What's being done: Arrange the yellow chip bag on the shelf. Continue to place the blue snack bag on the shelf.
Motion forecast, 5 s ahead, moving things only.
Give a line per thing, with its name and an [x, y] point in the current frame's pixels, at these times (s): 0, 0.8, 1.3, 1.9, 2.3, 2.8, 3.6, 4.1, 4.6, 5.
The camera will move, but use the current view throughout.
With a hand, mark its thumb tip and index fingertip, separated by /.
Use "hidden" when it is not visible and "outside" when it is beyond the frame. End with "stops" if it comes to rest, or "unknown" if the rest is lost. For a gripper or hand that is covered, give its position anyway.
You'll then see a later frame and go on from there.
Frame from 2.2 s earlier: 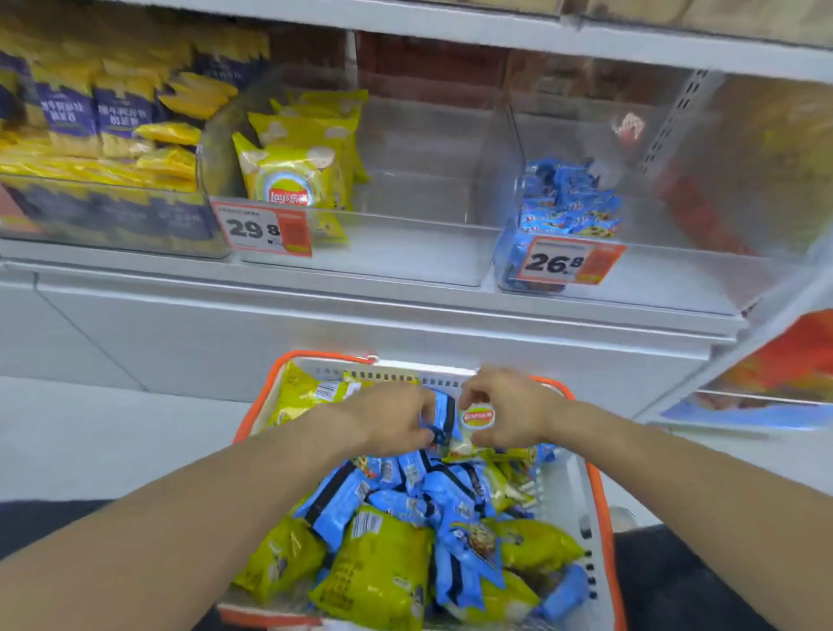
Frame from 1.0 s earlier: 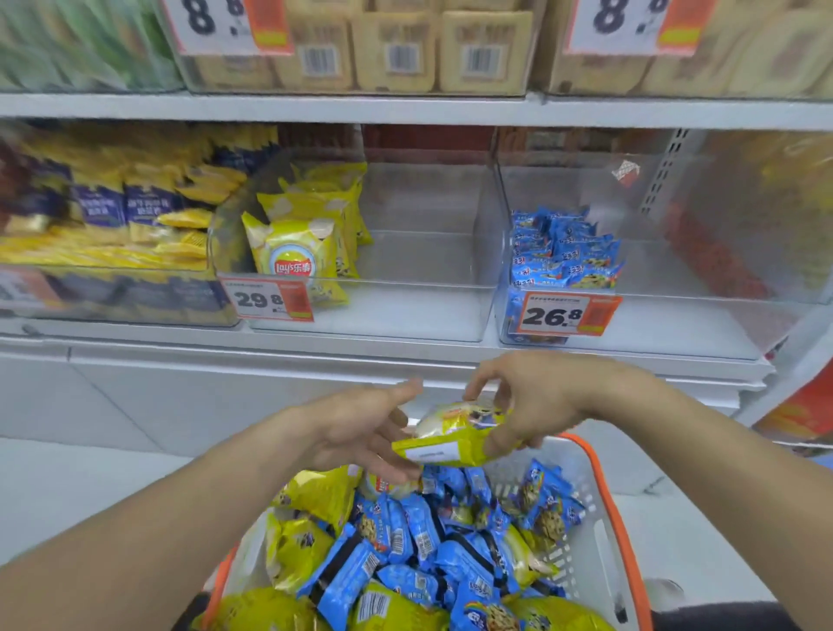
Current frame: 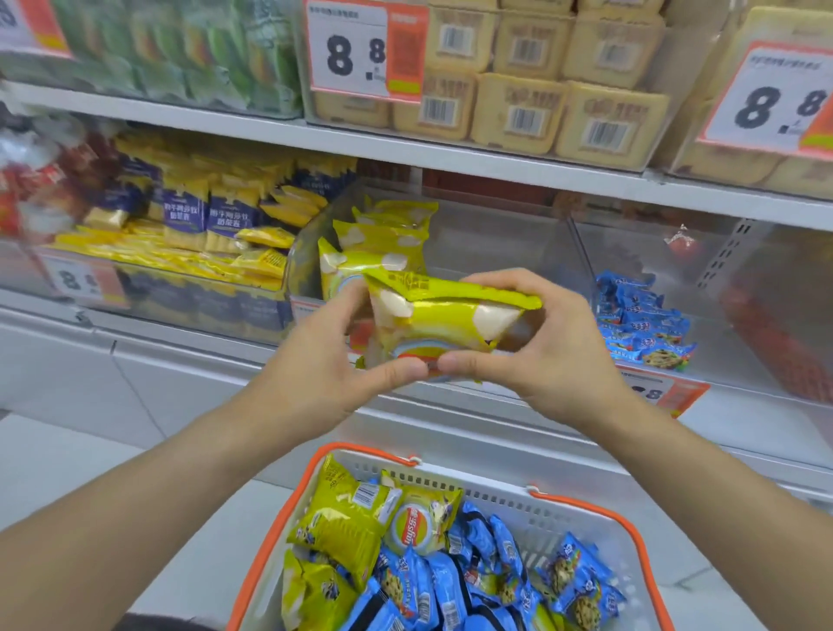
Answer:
yellow Lay's chip bag: [436, 323] [359, 294] [349, 295] [345, 291] [352, 298] stops
blue cookie snack bag: hidden hidden hidden hidden hidden hidden [443, 543] [507, 474] [639, 449] [744, 319]
left hand: [430, 365]/[405, 297] [345, 338]/[334, 289] [350, 318]/[339, 287] [357, 327]/[340, 295] [365, 352]/[345, 317] [421, 529]/[418, 510] [428, 551]/[421, 523] [496, 469]/[484, 452] [611, 438]/[579, 427] [662, 375]/[607, 292]
right hand: [437, 360]/[463, 287] [366, 265]/[383, 259] [360, 306]/[381, 279] [350, 304]/[366, 278] [419, 267]/[410, 262] [466, 523]/[458, 511] [443, 559]/[455, 543] [514, 467]/[491, 461] [665, 467]/[638, 433] [742, 345]/[760, 319]

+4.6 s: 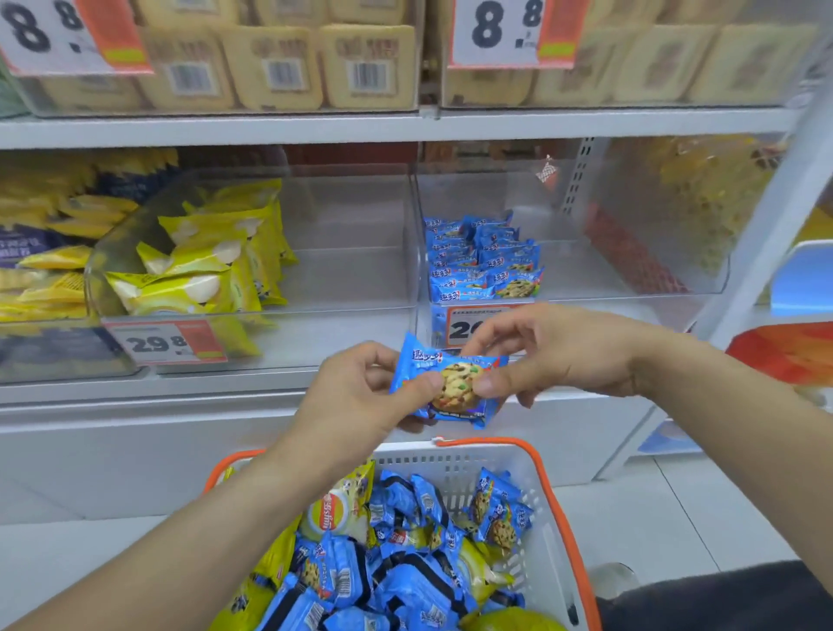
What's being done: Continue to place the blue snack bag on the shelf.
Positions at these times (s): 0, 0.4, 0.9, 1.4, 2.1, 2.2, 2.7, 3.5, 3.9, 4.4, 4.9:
blue cookie snack bag: [449, 384] [544, 236] [522, 284] [510, 288] [517, 285] [517, 285] [517, 285] [517, 285] [517, 285] [517, 285] hidden
blue cookie snack bag: hidden hidden hidden hidden hidden hidden [424, 588] [395, 460] [378, 426] [393, 424] [491, 263]
left hand: [436, 379]/[417, 376] [487, 306]/[429, 238] [462, 317]/[419, 244] [463, 317]/[418, 245] [406, 481]/[400, 453] [399, 528]/[386, 503] [410, 596]/[414, 577] [385, 482]/[380, 467] [348, 434]/[362, 419] [371, 424]/[382, 369] [419, 311]/[410, 270]
right hand: [479, 393]/[467, 367] [558, 260]/[565, 232] [538, 293]/[539, 269] [526, 288]/[526, 279] [471, 341]/[457, 336] [447, 413]/[432, 408] [435, 620]/[422, 563] [405, 484]/[397, 439] [375, 464]/[390, 434] [401, 416]/[389, 347] [504, 272]/[521, 242]

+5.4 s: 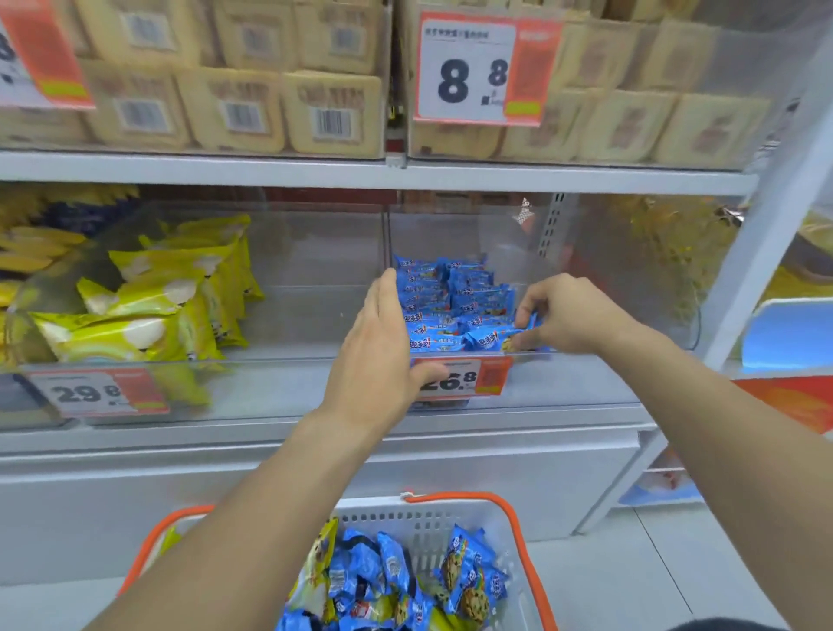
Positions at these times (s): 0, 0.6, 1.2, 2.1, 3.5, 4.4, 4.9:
blue cookie snack bag: [497, 338] [496, 340] [518, 375] stops
blue cookie snack bag: hidden hidden [467, 584] [457, 573] [532, 293] [504, 333] [495, 334]
left hand: [447, 369]/[395, 269] [445, 367]/[391, 267] [403, 518]/[406, 501] outside [453, 362]/[402, 283] [439, 401]/[406, 318] [421, 379]/[407, 315]
right hand: [508, 349]/[523, 332] [492, 325]/[509, 345] [428, 475]/[439, 470] [489, 596]/[467, 586] [534, 302]/[551, 281] [512, 299]/[499, 346] [529, 278]/[507, 323]

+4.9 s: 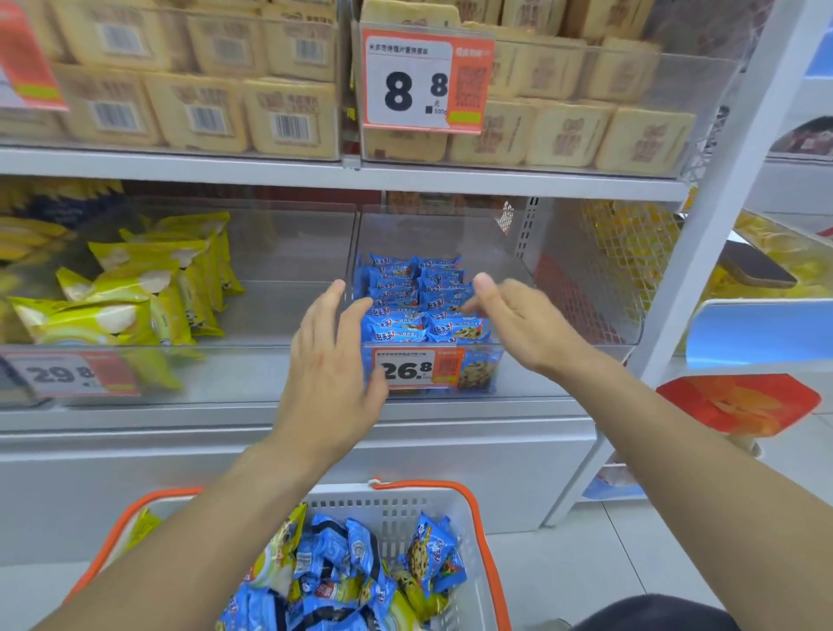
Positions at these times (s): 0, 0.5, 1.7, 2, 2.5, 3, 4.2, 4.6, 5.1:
blue cookie snack bag: hidden outside [344, 548] [386, 481] [487, 303] [487, 337] [477, 356] [484, 358] [479, 337]
left hand: [378, 367]/[365, 306] outside/[326, 589] [341, 558]/[326, 519] [371, 494]/[371, 453] [392, 355]/[353, 285] [388, 352]/[345, 286] [384, 352]/[344, 290] stops
right hand: [478, 273]/[463, 316] [386, 537]/[378, 528] [338, 595]/[344, 531] [406, 475]/[384, 450] [509, 302]/[493, 286] [505, 326]/[488, 318] [483, 345]/[489, 347] [490, 354]/[485, 339] [486, 323]/[492, 329]

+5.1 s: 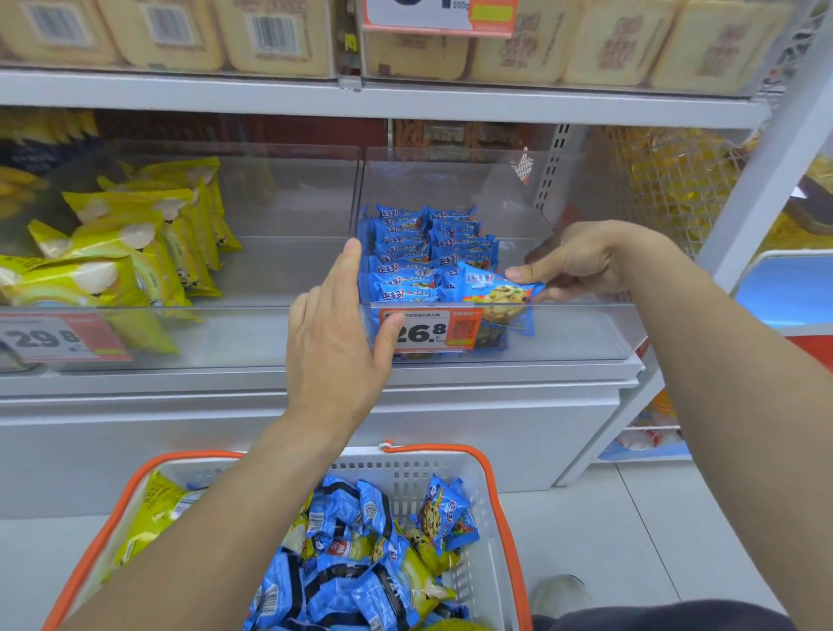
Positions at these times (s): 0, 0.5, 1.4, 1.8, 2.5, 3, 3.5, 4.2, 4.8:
blue cookie snack bag: [498, 297] [498, 325] [495, 321] [490, 307] [497, 329] stops
blue cookie snack bag: hidden hidden hidden hidden hidden [254, 617] [306, 517] [453, 244] [498, 220]
left hand: [395, 311]/[347, 247] [395, 310]/[347, 249] [395, 309]/[348, 248] [396, 309]/[349, 249] [297, 507]/[308, 486] outside/[267, 587] [306, 542]/[304, 512] [404, 298]/[353, 221] [398, 289]/[372, 254]
right hand: [507, 281]/[511, 288] [490, 314]/[504, 314] [492, 297]/[502, 295] [510, 326]/[491, 296] [365, 438]/[367, 416] outside/[275, 622] [307, 512]/[300, 480] [474, 263]/[483, 240] [498, 216]/[512, 203]

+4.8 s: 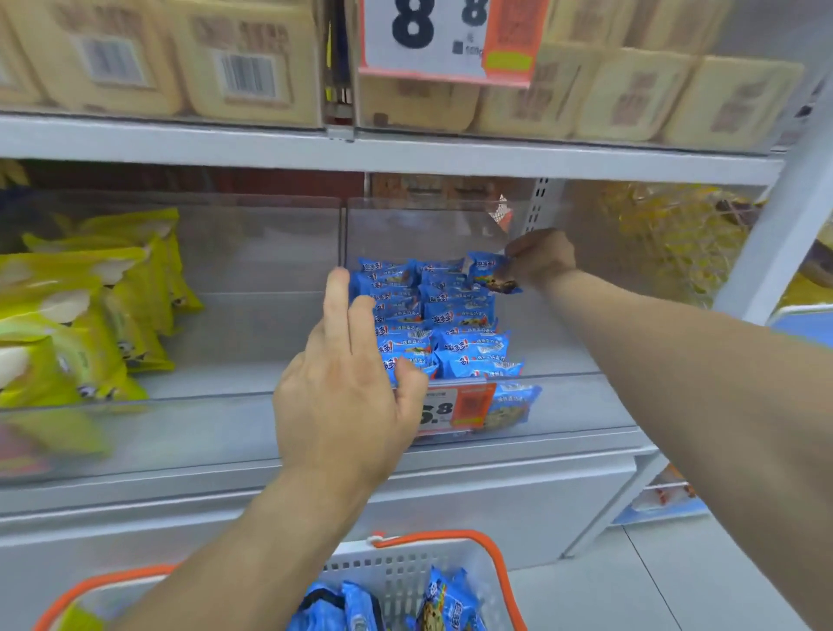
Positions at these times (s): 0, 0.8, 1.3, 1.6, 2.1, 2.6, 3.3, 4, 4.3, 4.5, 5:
blue cookie snack bag: outside outside outside outside outside outside outside [357, 622] outside [404, 552] [553, 294]
left hand: [396, 363]/[362, 320] [401, 358]/[369, 330] [402, 361]/[369, 346] [368, 451]/[364, 413] outside outside outside outside/[264, 558] outside/[320, 600] [324, 548]/[311, 555] [437, 367]/[356, 260]
right hand: [491, 268]/[504, 253] [502, 281]/[478, 263] [540, 267]/[505, 246] [499, 333]/[483, 330] outside outside outside/[312, 622] outside/[333, 582] outside/[375, 550] [403, 552]/[398, 501] [556, 285]/[582, 282]

